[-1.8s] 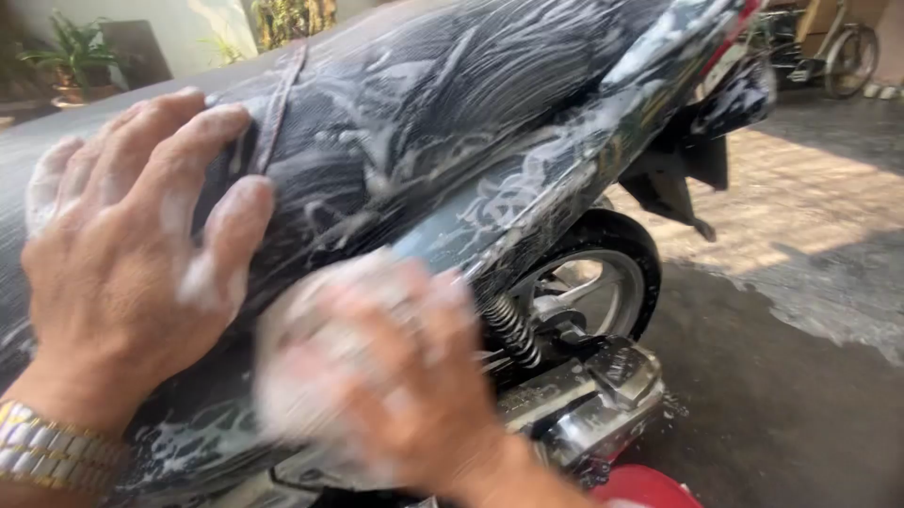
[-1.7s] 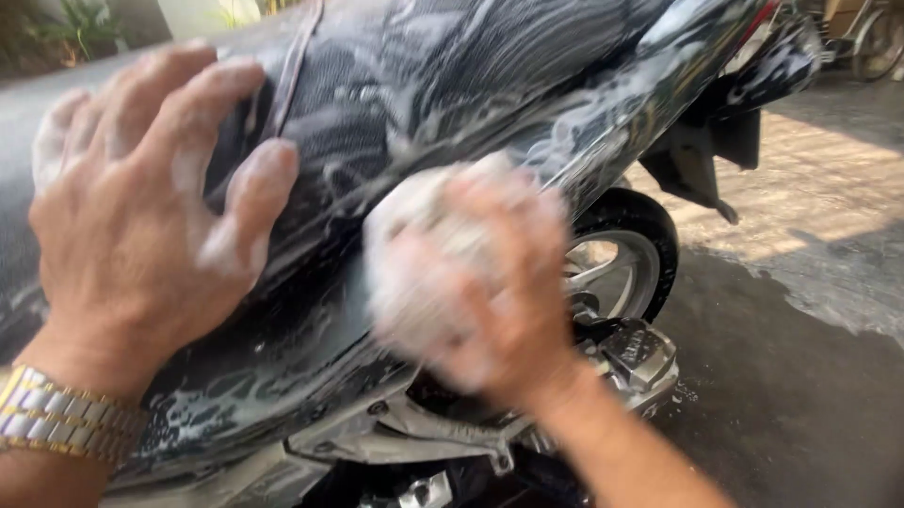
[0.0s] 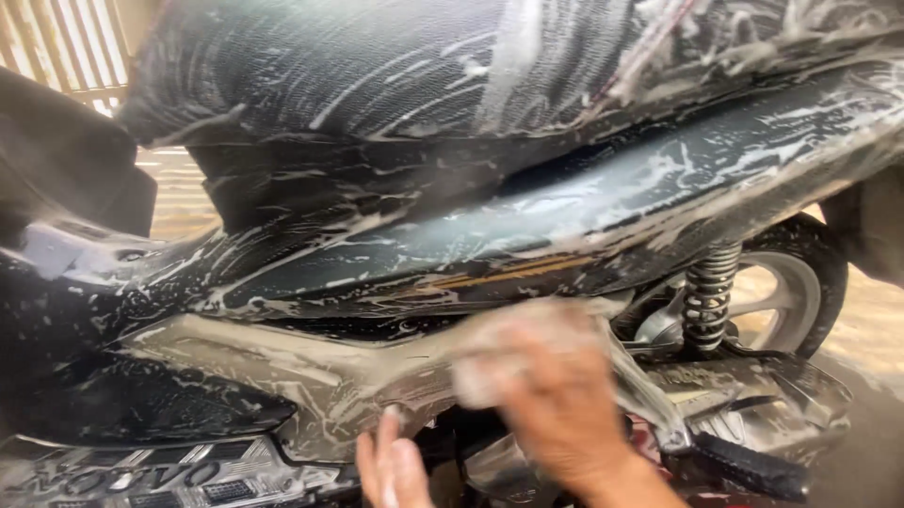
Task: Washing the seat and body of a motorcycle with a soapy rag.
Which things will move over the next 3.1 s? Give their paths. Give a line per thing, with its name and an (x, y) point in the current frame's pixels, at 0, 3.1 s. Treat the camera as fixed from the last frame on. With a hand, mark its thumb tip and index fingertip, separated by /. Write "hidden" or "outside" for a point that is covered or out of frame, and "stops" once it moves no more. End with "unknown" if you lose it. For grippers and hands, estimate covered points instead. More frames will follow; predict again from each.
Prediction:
soapy beige rag: (516, 350) outside
right hand: (495, 391)/(479, 359) (896, 350)/(860, 320)

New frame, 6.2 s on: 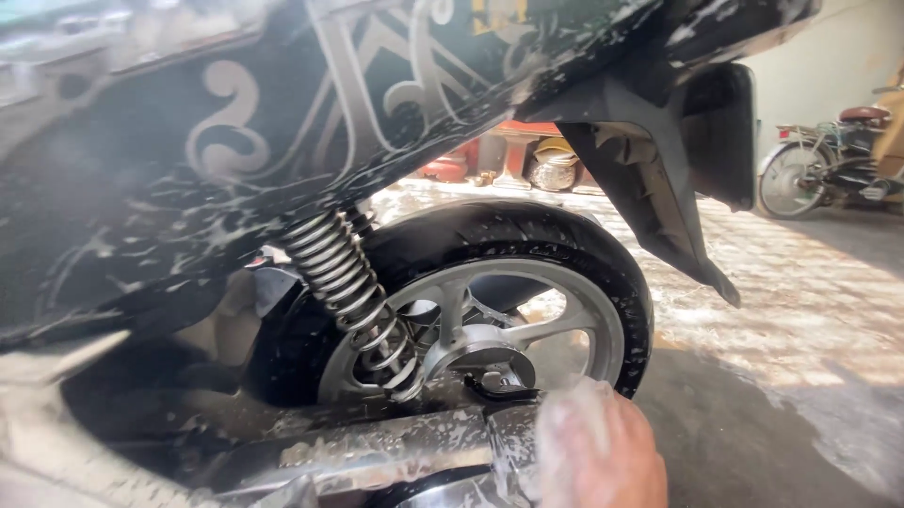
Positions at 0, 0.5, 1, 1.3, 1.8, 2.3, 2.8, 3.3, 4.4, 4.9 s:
soapy beige rag: hidden (487, 430) (606, 473) (624, 495) outside outside (519, 494) (531, 452) hidden hidden

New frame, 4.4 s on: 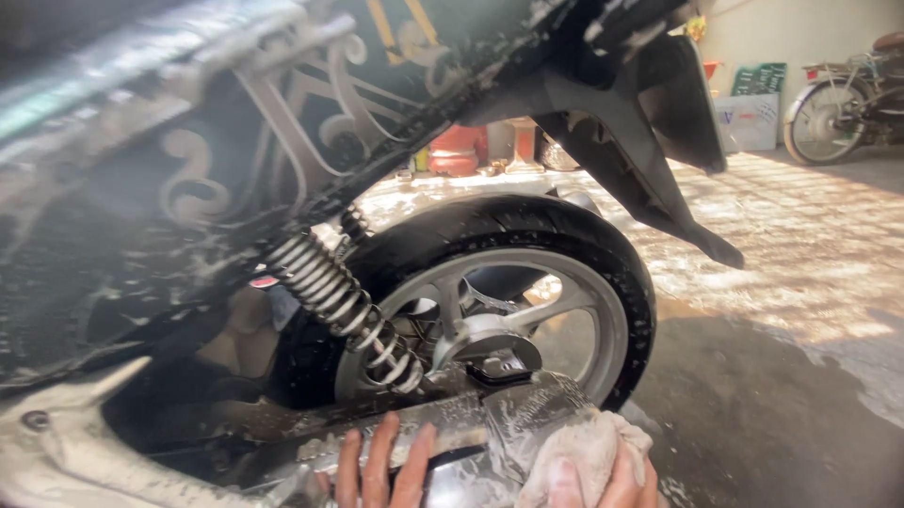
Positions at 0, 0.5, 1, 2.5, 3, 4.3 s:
soapy beige rag: hidden hidden (618, 451) (476, 412) (465, 408) (556, 407)
left hand: (459, 489)/(425, 434) (474, 492)/(442, 435) (480, 502)/(442, 443) outside/(438, 448) outside/(436, 452) (483, 486)/(452, 432)

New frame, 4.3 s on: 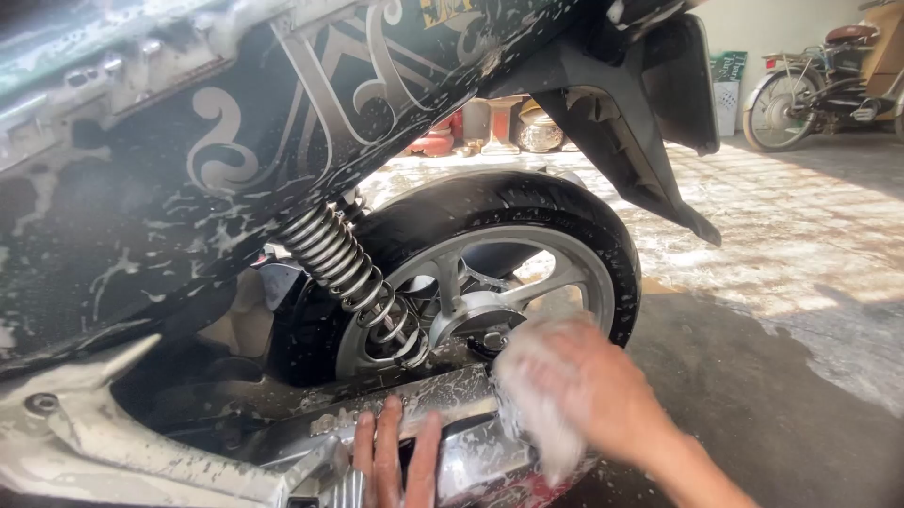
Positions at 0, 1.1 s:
soapy beige rag: (540, 388) (510, 413)
left hand: (463, 473)/(431, 418) (450, 460)/(440, 433)
right hand: (531, 369)/(533, 342) (498, 424)/(482, 384)

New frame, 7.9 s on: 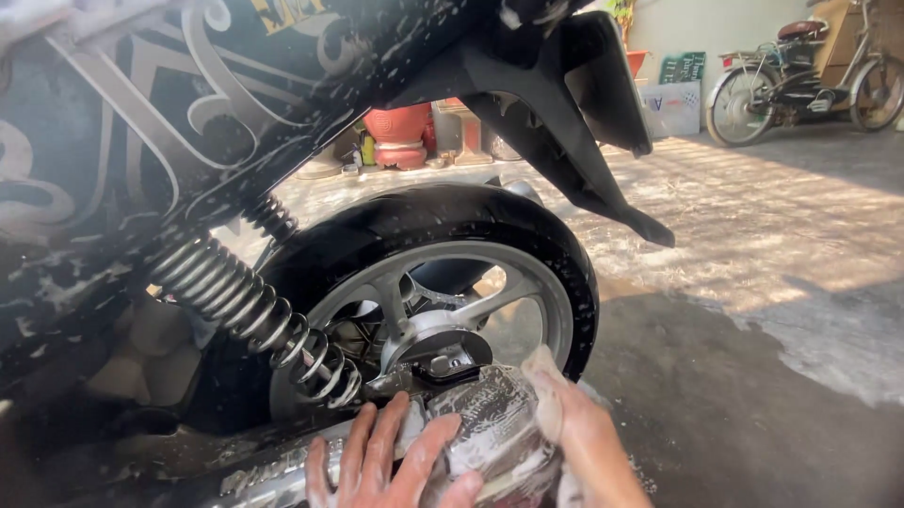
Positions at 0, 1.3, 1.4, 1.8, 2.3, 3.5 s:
soapy beige rag: (548, 402) (529, 400) (527, 400) (474, 426) (478, 400) (512, 391)
left hand: (476, 481)/(451, 423) (435, 469)/(426, 447) (430, 468)/(421, 449) (423, 463)/(403, 450) (436, 506)/(377, 444) outside/(324, 459)

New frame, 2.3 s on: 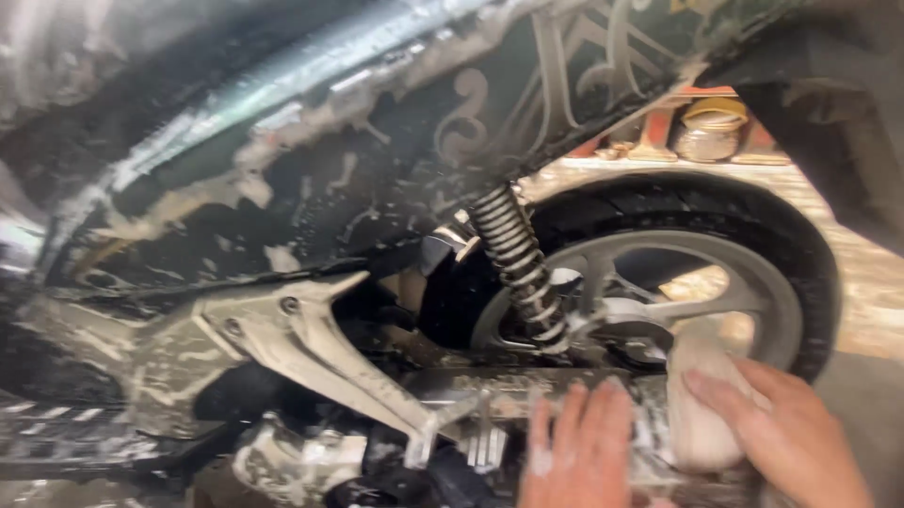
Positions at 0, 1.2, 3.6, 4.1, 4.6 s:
soapy beige rag: (703, 398) (756, 401) hidden outside outside
left hand: (647, 470)/(606, 395) (644, 505)/(565, 388) unknown
right hand: (689, 403)/(705, 377) (728, 388)/(753, 367) unknown

